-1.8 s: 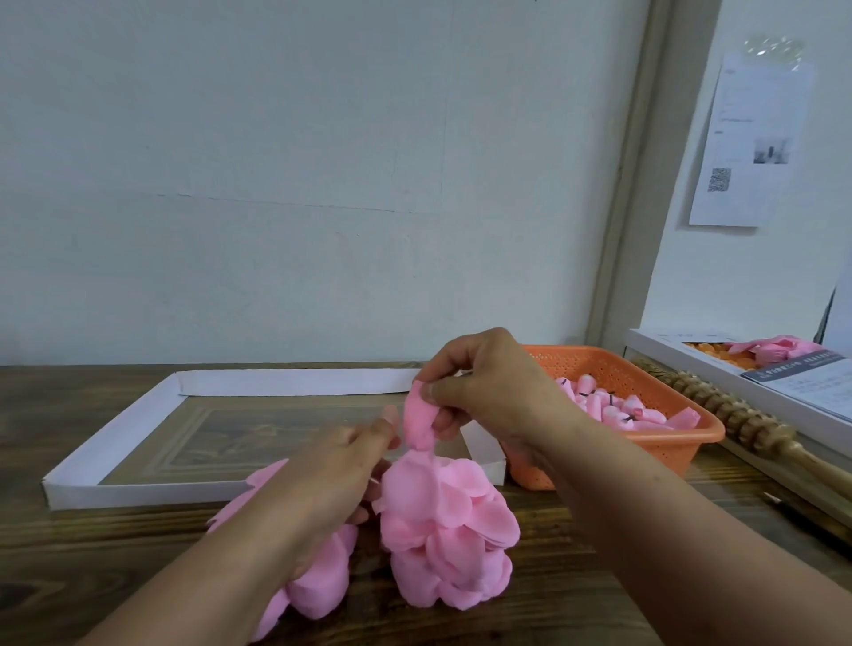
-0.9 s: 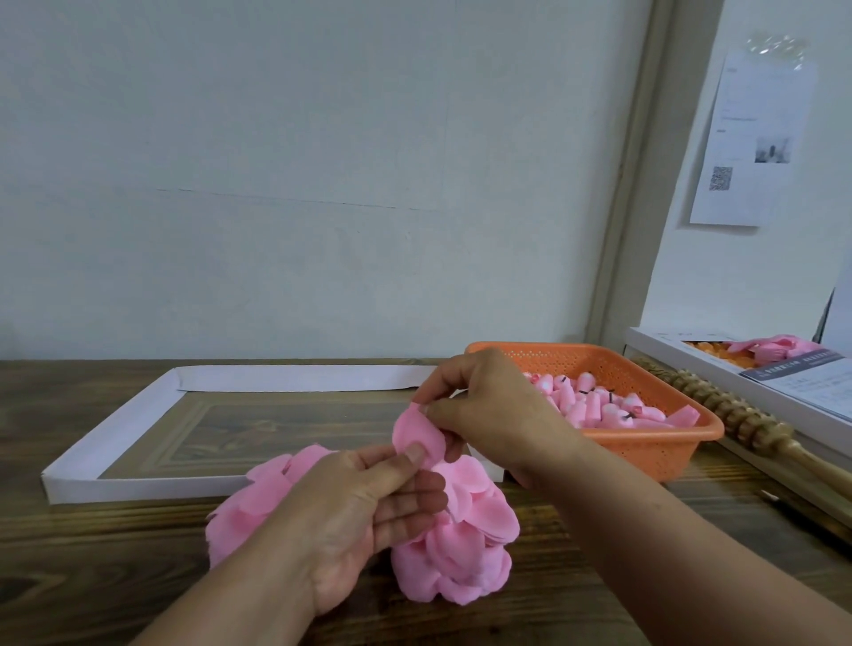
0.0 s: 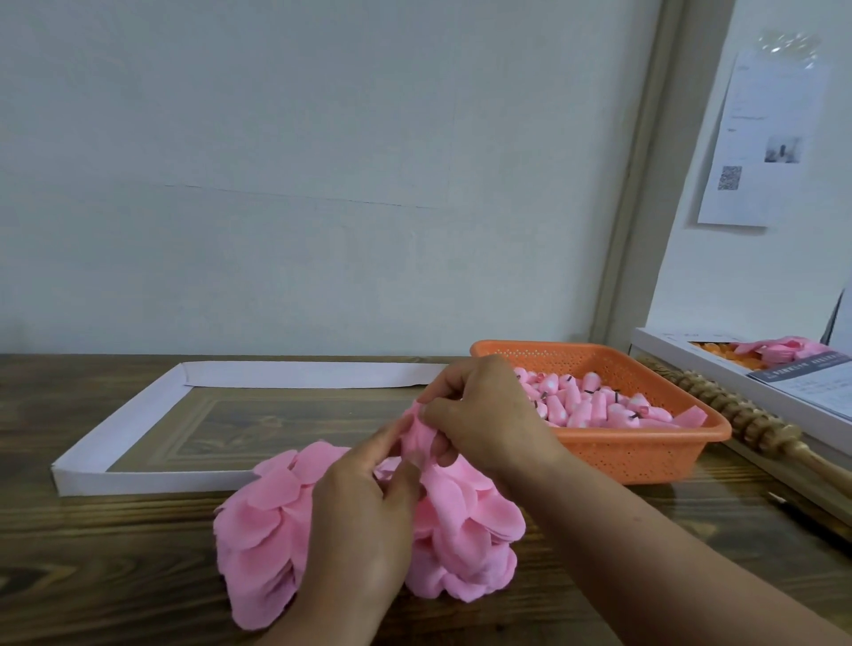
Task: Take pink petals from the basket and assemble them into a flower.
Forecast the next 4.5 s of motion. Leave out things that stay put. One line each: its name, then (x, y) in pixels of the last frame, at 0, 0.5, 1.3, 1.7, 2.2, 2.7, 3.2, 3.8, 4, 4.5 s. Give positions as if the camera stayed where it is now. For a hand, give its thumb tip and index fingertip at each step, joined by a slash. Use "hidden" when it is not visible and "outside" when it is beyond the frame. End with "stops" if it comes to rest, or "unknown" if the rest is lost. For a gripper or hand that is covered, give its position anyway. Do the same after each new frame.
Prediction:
left hand: (418, 446)/(428, 399) (416, 448)/(426, 415) (415, 443)/(424, 422) (418, 445)/(438, 421) (429, 447)/(450, 430) (428, 451)/(445, 432) (431, 448)/(439, 436) (417, 449)/(427, 435) (425, 455)/(431, 436) (430, 463)/(444, 450)
right hand: (438, 411)/(423, 418) (414, 416)/(416, 420) (398, 404)/(412, 419) (424, 422)/(392, 395) (407, 408)/(422, 423) (407, 404)/(424, 424) (404, 396)/(427, 426) (422, 531)/(391, 406) (417, 466)/(417, 425) (440, 430)/(445, 445)

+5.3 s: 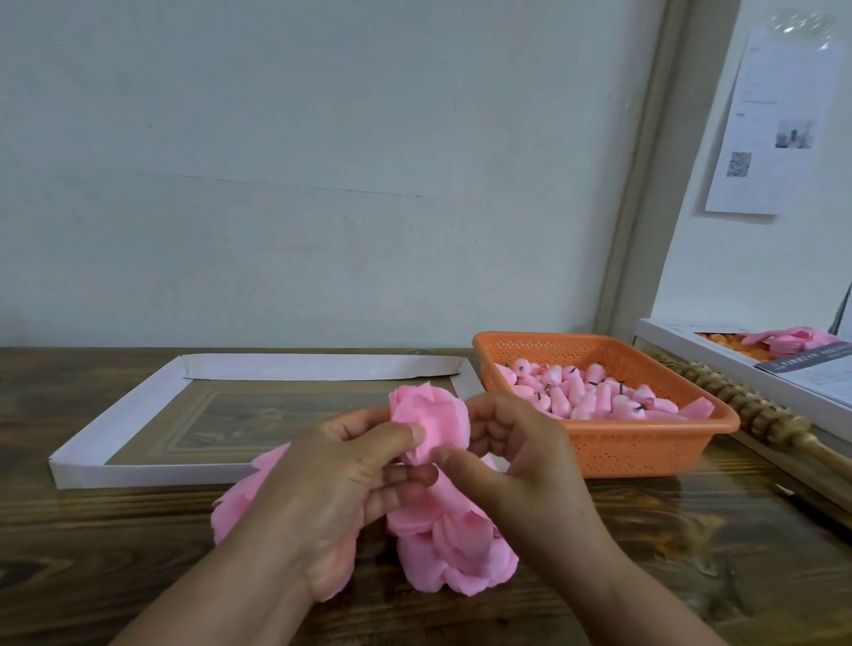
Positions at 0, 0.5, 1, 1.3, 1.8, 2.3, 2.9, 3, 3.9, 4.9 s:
pink fabric rose: (430, 422) (443, 424) (444, 416) (440, 416) (425, 418) (434, 426) (444, 459) (454, 456) (394, 442) (404, 434)
left hand: (421, 435)/(433, 423) (454, 458)/(454, 430) (443, 401)/(456, 407) (434, 403)/(444, 411) (437, 420)/(438, 410) (441, 433)/(445, 419) (463, 472)/(468, 463) (461, 448)/(463, 453) (451, 431)/(449, 470) (498, 434)/(483, 464)
right hand: (428, 452)/(438, 430) (447, 419)/(451, 450) (454, 377)/(476, 439) (454, 413)/(454, 429) (444, 424)/(424, 440) (439, 430)/(435, 419) (450, 448)/(443, 439) (459, 446)/(455, 434) (473, 446)/(474, 429) (406, 505)/(404, 492)

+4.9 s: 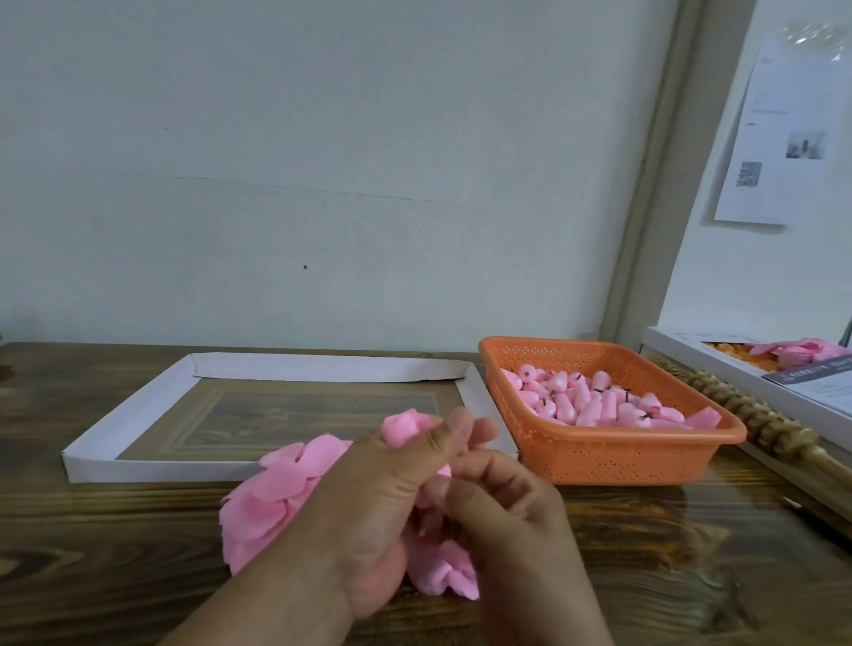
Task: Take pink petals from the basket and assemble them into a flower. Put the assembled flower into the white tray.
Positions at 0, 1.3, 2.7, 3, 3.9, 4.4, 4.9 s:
pink fabric rose: (413, 437) hidden hidden hidden hidden hidden (124, 451)
left hand: (506, 439)/(490, 468) (172, 385)/(159, 402) unknown
right hand: (413, 507)/(411, 494) outside/(432, 533) unknown

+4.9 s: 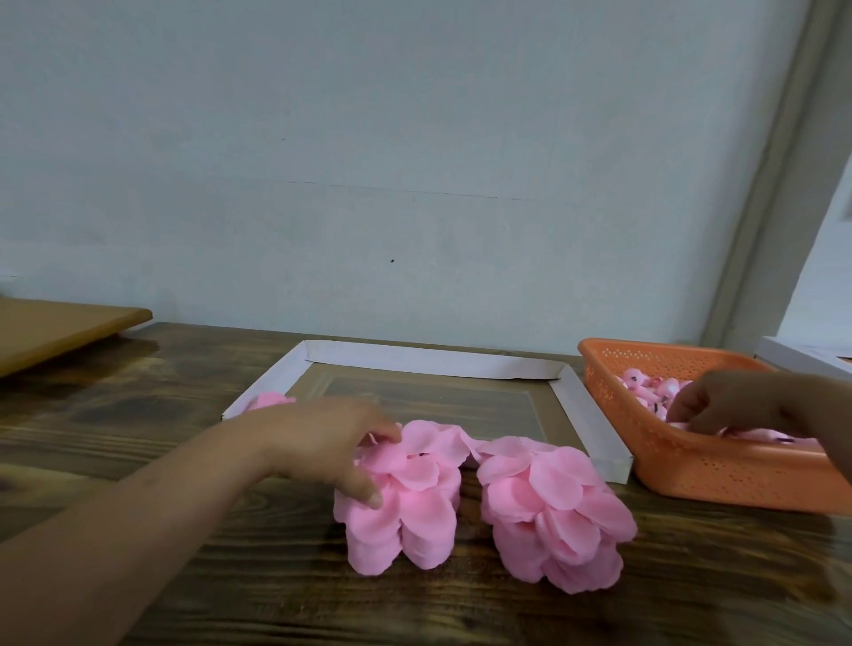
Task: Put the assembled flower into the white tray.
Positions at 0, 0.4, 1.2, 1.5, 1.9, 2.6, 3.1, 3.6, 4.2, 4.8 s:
pink petal sheet: (403, 466) (410, 463) (412, 418) (404, 375) (452, 389) (495, 326) (460, 390) (473, 356) (506, 383) (512, 408)
pink foam bud with stem: hidden hidden (708, 332) (635, 317) (571, 321) (522, 333) hidden hidden (523, 456) (552, 438)
left hand: (385, 493)/(400, 450) (387, 470)/(382, 464) (387, 365)/(401, 380) (413, 336)/(428, 342) (460, 404)/(409, 355) (418, 357)/(480, 392) (409, 338)/(519, 382) (423, 357)/(518, 384) (448, 336)/(520, 375) (442, 373)/(551, 412)
right hand: (690, 435)/(670, 436) (675, 428)/(653, 431) (701, 333)/(696, 341) (623, 308)/(631, 330) (570, 311)/(561, 321) (512, 328)/(517, 337) (496, 446)/(494, 460) (532, 400)/(552, 424) (536, 468)/(532, 459) (510, 490)/(515, 482)

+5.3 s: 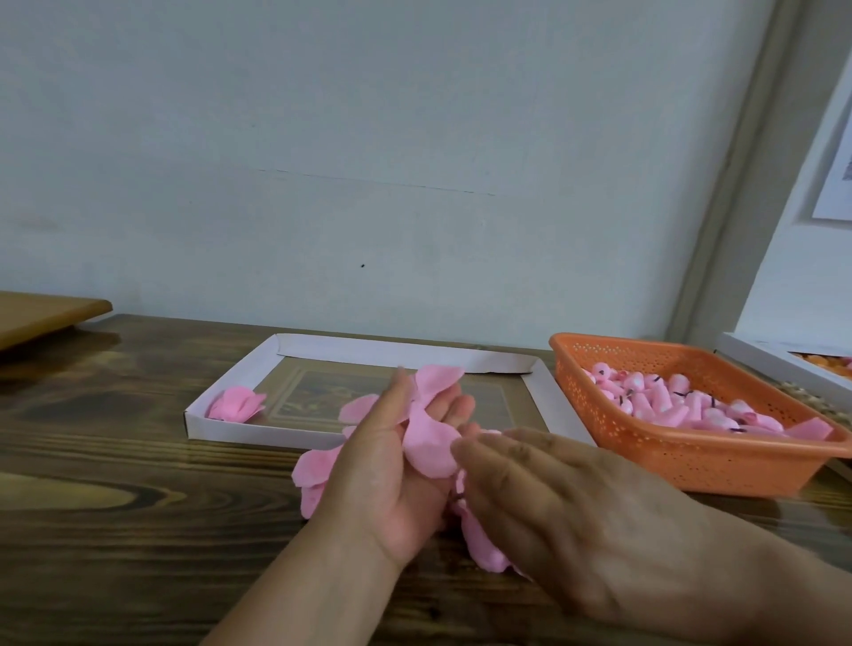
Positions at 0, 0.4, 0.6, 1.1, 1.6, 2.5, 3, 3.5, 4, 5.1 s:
pink petal sheet: (426, 420) (447, 414) (442, 416) (488, 443) (460, 427) (462, 461) (455, 459) (456, 456) (475, 485) (478, 497)
pink foam bud with stem: (542, 416) (563, 403) (558, 400) (532, 386) (512, 392) (498, 442) (482, 435) (478, 445) (486, 465) (498, 465)
left hand: (405, 364)/(466, 377) (428, 362)/(455, 367) (425, 353)/(452, 357) (456, 378)/(492, 409) (464, 394)/(499, 390) (452, 432)/(497, 443) (453, 426)/(487, 413) (451, 428)/(470, 432) (471, 454)/(500, 461) (494, 465)/(514, 459)
right hand: (486, 495)/(469, 461) (536, 425)/(517, 384) (538, 427)/(525, 396) (527, 389)/(507, 386) (489, 394)/(485, 387) (493, 439)/(487, 441) (496, 420)/(476, 424) (492, 426)/(473, 428) (480, 456)/(489, 451) (497, 471)/(492, 445)

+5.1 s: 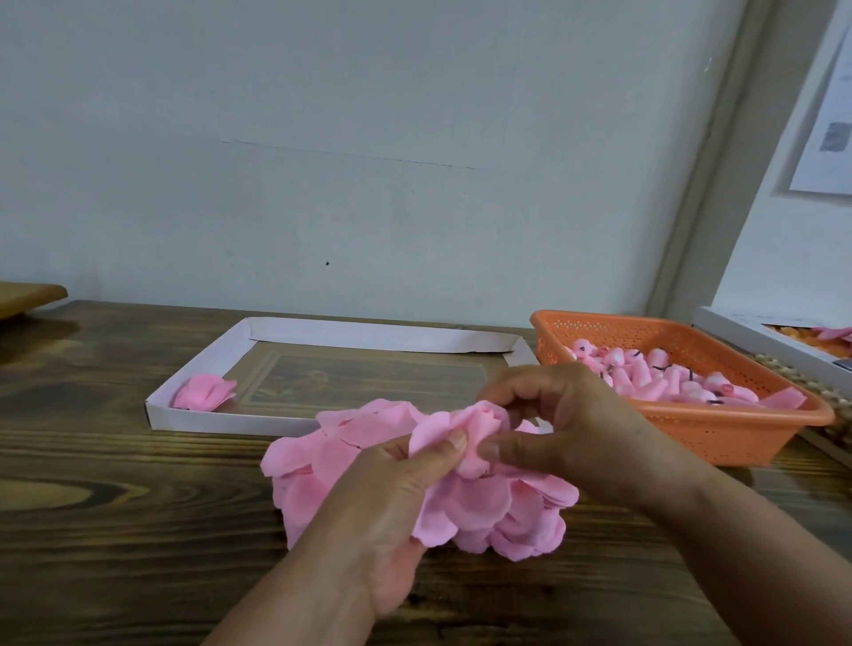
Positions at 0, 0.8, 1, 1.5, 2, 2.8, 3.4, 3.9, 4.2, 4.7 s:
pink petal sheet: (455, 480) (456, 486) (473, 503) (468, 495) (464, 495) (478, 505) (466, 511) (460, 470) (456, 476) (478, 520)
pink foam bud with stem: (475, 446) (465, 476) (470, 476) (478, 463) (482, 463) (491, 465) (483, 475) (485, 461) (480, 467) (474, 490)
left hand: (472, 446)/(493, 439) (454, 442)/(487, 473) (458, 427)/(504, 447) (482, 460)/(500, 470) (484, 467)/(499, 479) (493, 463)/(514, 484) (485, 485)/(504, 507) (449, 482)/(474, 478) (446, 454)/(475, 483) (454, 444)/(494, 475)
right hand: (475, 452)/(469, 426) (479, 464)/(458, 472) (478, 457)/(456, 462) (477, 446)/(476, 440) (482, 451)/(472, 408) (496, 475)/(473, 444) (483, 478)/(462, 442) (492, 452)/(483, 440) (479, 464)/(469, 450) (476, 478)/(453, 448)

